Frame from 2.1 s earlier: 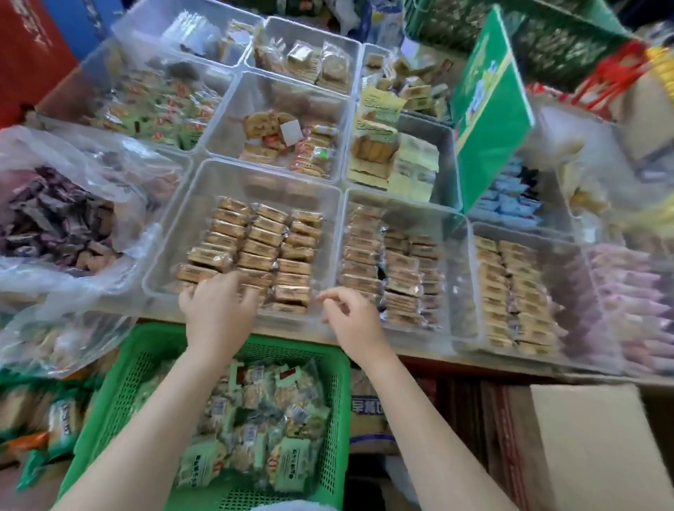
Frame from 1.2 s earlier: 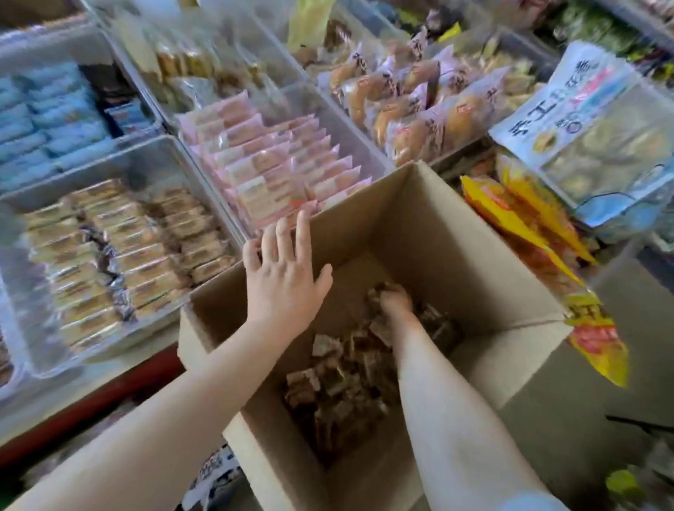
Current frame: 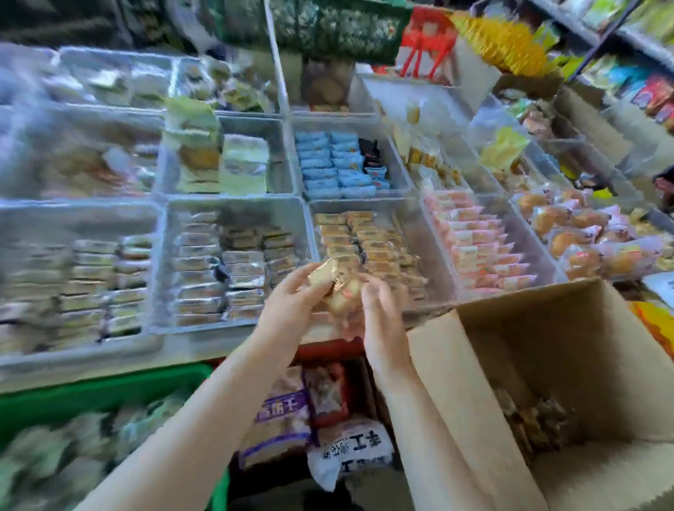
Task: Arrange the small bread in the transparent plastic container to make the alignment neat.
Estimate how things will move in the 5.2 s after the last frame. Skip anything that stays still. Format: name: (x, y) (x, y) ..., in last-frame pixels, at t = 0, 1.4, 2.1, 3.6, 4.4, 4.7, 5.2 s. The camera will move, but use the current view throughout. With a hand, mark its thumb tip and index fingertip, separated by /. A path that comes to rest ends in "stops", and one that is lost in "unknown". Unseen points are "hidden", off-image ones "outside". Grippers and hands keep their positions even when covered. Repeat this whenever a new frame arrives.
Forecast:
open cardboard box: (553, 400) (553, 400) (621, 389) (500, 388) stops
wrapped golden small bread: (339, 282) outside hidden hidden hidden hidden hidden
wrapped golden small bread: hidden hidden hidden (290, 291) (6, 279) outside hidden
left hand: (337, 283)/(337, 269) (11, 336)/(11, 319) (503, 337)/(440, 308) (276, 276)/(287, 271) (6, 320)/outside (8, 321)/outside (308, 306)/(312, 311)
right hand: (370, 279)/(359, 276) (49, 312)/(48, 305) (517, 341)/(505, 344) (318, 288)/(305, 288) (16, 284)/(27, 270) (11, 278)/(23, 267) (393, 276)/(375, 282)

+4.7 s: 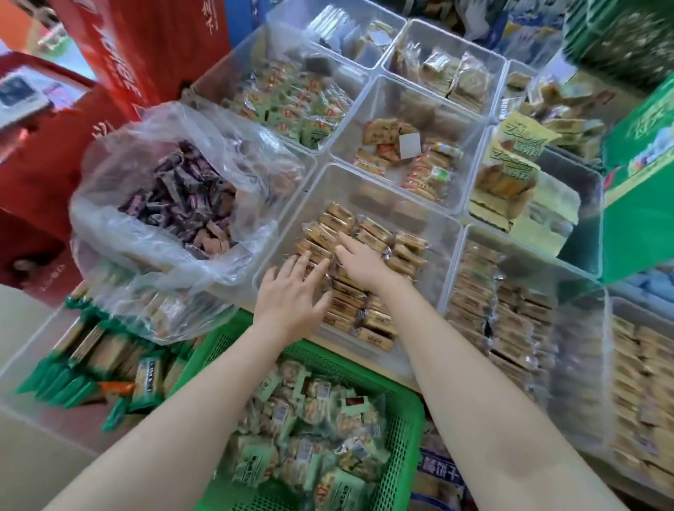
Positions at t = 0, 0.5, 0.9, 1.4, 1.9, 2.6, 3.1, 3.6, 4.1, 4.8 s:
wrapped golden small bread: hidden hidden hidden outside outside (583, 417) (358, 217) (324, 225) hidden hidden
left hand: (332, 286)/(326, 253) (666, 487)/(653, 485) outside outside outside (572, 410)/(576, 391) (332, 286)/(326, 252) (328, 284)/(325, 255) (528, 399)/(512, 398) outside
right hand: (338, 243)/(338, 230) outside outside outside outside (635, 438)/(632, 430) (370, 234)/(372, 218) (336, 232)/(332, 219) (611, 433)/(589, 444) outside

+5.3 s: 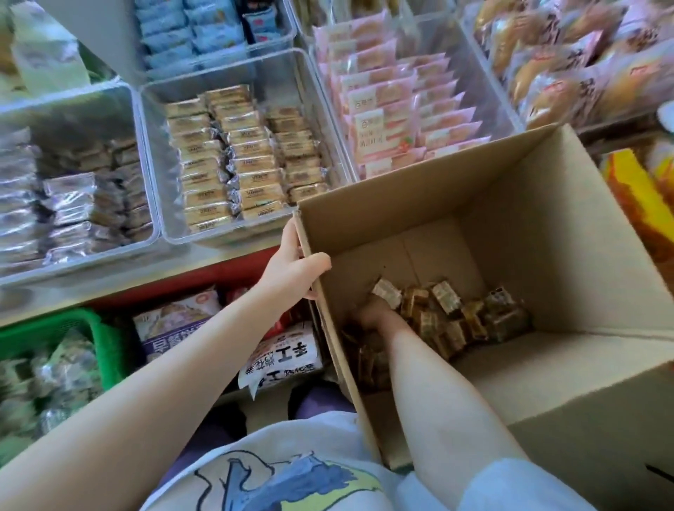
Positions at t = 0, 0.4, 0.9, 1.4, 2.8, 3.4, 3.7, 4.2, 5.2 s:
open cardboard box: (474, 295) (430, 346) (45, 319) hidden (448, 310) (478, 296) (477, 314) (430, 311) (430, 311)
wrapped golden small bread: hidden (356, 209) outside outside hidden hidden hidden hidden outside
wrapped golden small bread: hidden hidden hidden hidden hidden (384, 275) (392, 232) (39, 246) outside
left hand: (324, 262)/(310, 214) (298, 217)/(281, 202) outside outside (341, 261)/(295, 192) (326, 261)/(304, 191) (343, 256)/(304, 198) outside outside
right hand: (348, 302)/(355, 303) (372, 191)/(374, 181) outside outside (414, 253)/(419, 256) (372, 279)/(383, 286) (406, 228)/(376, 239) (63, 212)/(81, 240) outside

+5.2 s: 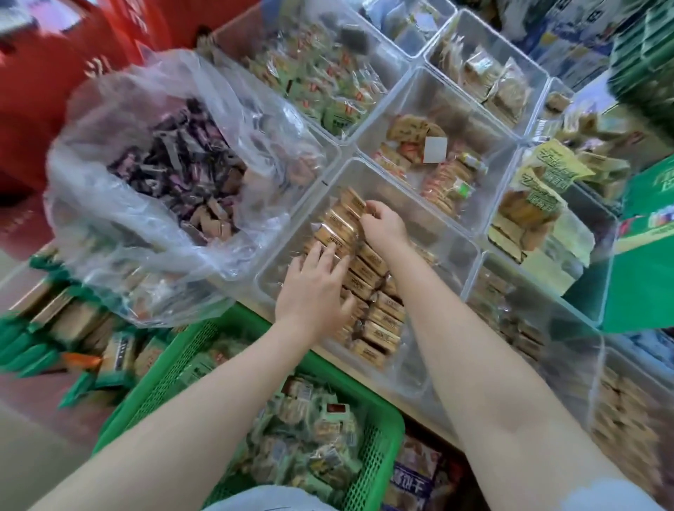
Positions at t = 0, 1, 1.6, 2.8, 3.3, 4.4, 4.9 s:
wrapped golden small bread: hidden hidden hidden (564, 438) (423, 222) hidden hidden
left hand: (355, 289)/(346, 248) outside outside (574, 446)/(549, 421) (343, 294)/(339, 260) (445, 359)/(427, 346) outside
right hand: (364, 216)/(362, 204) outside outside (598, 476)/(592, 462) (432, 239)/(439, 221) (523, 390)/(507, 395) outside

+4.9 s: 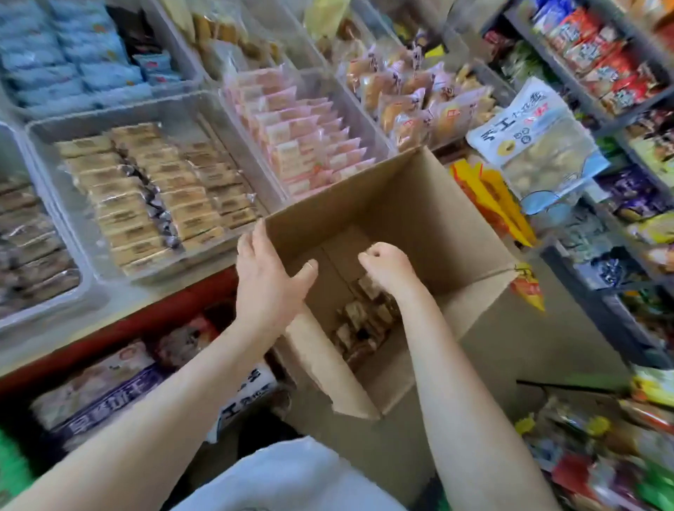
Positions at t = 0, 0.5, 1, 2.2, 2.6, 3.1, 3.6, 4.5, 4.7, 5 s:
open cardboard box: (384, 274) (403, 271) (406, 287) (382, 280) stops
wrapped brown small bread: hidden hidden (347, 234) outside outside outside hidden hidden hidden hidden
wrapped brown small bread: hidden hidden hidden hidden hidden hidden hidden hidden (366, 248) (330, 204)
left hand: (308, 260)/(263, 217) (293, 260)/(269, 201) (292, 231)/(285, 212) outside outside outside outside (344, 261)/(337, 267) (345, 249)/(345, 250) (334, 203)/(314, 182)
right hand: (362, 253)/(360, 262) (363, 318)/(364, 316) (368, 227)/(357, 217) outside outside outside (31, 254)/(22, 276) (393, 283)/(408, 285) (362, 262)/(361, 263) (343, 201)/(318, 206)

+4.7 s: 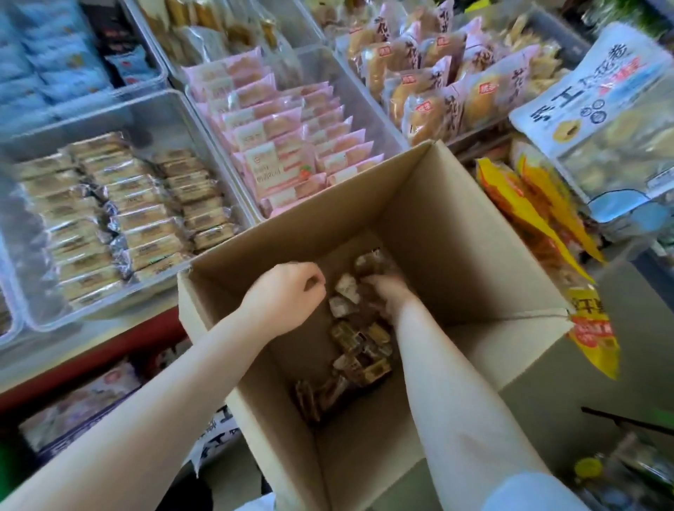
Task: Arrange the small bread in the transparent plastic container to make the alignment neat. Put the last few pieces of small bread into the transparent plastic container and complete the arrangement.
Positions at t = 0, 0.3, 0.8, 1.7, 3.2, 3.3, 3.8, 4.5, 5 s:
open cardboard box: (374, 321) (374, 321) (374, 321) (374, 321) (395, 300) (404, 306) (314, 401) (314, 401) hidden
wrapped brown small bread: (372, 264) (282, 234) outside outside hidden hidden hidden hidden hidden
wrapped golden small bread: hidden hidden hidden hidden (294, 277) (301, 269) (122, 248) outside outside
left hand: (320, 281)/(324, 281) (277, 238)/(256, 207) outside outside (230, 254)/(217, 226) (231, 253)/(215, 225) (57, 245)/(94, 241) outside outside
right hand: (365, 282)/(366, 282) (303, 228)/(274, 233) outside outside (290, 279)/(302, 287) (303, 262)/(296, 279) (119, 292)/(133, 230) outside outside

